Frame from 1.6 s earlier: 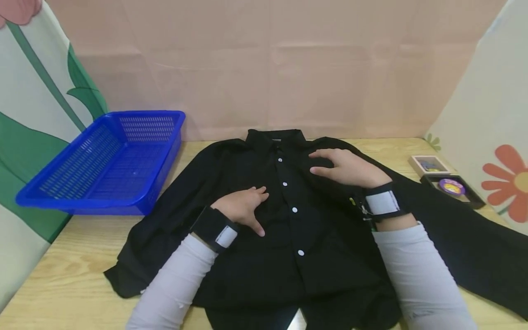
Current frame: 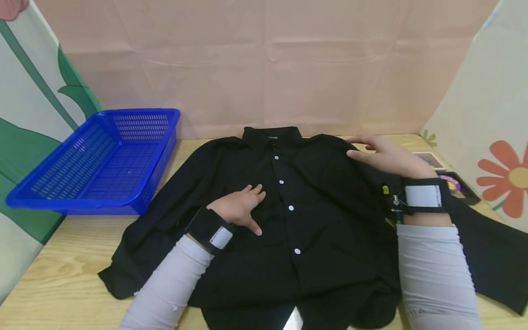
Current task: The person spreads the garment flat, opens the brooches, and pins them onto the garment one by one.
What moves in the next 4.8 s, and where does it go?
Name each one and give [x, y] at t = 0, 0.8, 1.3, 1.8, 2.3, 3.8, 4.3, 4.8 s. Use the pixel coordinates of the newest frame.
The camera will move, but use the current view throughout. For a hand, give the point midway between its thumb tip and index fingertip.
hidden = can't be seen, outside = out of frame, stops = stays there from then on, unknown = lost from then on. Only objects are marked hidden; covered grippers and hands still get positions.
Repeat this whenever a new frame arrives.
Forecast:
purple and yellow round brooch: [450, 183] [450, 183] [450, 183] [450, 183] [450, 183] [440, 180] hidden hidden
right hand: [360, 147] [383, 144] [391, 145] [408, 148] [431, 150] [453, 176] unknown

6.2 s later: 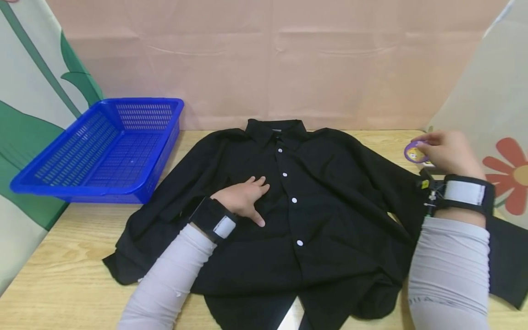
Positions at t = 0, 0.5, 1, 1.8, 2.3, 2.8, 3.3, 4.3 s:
purple and yellow round brooch: [417, 152] [395, 150] [358, 155] [321, 165] [312, 170] [303, 173] [295, 179] [285, 169]
right hand: [429, 145] [405, 141] [368, 148] [331, 160] [322, 165] [313, 168] [306, 174] [299, 166]

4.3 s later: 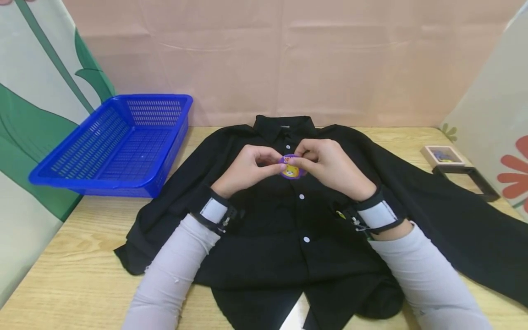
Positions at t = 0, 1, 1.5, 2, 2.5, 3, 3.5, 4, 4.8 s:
purple and yellow round brooch: [291, 167] [284, 159] [281, 162] [272, 158] [261, 145] [255, 148] [257, 151] [264, 154] [268, 156]
left hand: [299, 166] [296, 157] [294, 161] [284, 157] [272, 145] [268, 147] [269, 149] [276, 153] [279, 155]
right hand: [306, 164] [304, 160] [303, 161] [316, 147] [308, 142] [282, 151] stops

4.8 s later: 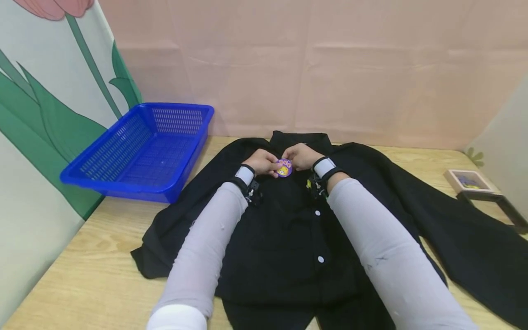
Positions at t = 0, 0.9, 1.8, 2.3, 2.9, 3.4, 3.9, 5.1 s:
right hand: [301, 165] [298, 163] [295, 162] [294, 158] [295, 157] [295, 155] [293, 150] [311, 155]

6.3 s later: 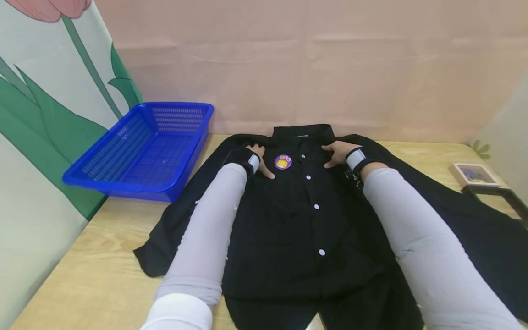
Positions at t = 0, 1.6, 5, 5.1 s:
blue and yellow round brooch: [476, 175] [476, 175] [476, 151] [478, 141]
left hand: [281, 161] [300, 201] stops
right hand: [338, 155] [388, 136] [504, 146] [503, 137]

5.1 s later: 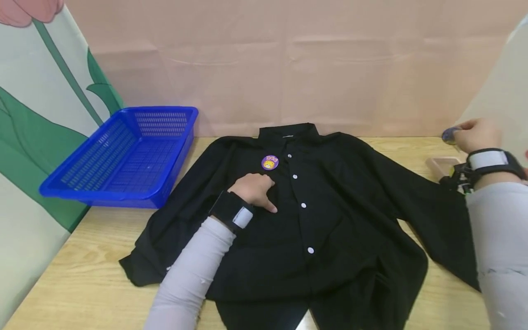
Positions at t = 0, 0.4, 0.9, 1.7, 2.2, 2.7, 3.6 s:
blue and yellow round brooch: [450, 136] [426, 116] [395, 105] [350, 124] [328, 149] [319, 153] [305, 152]
right hand: [473, 131] [445, 110] [413, 97] [364, 110] [341, 136] [333, 140] [324, 148]

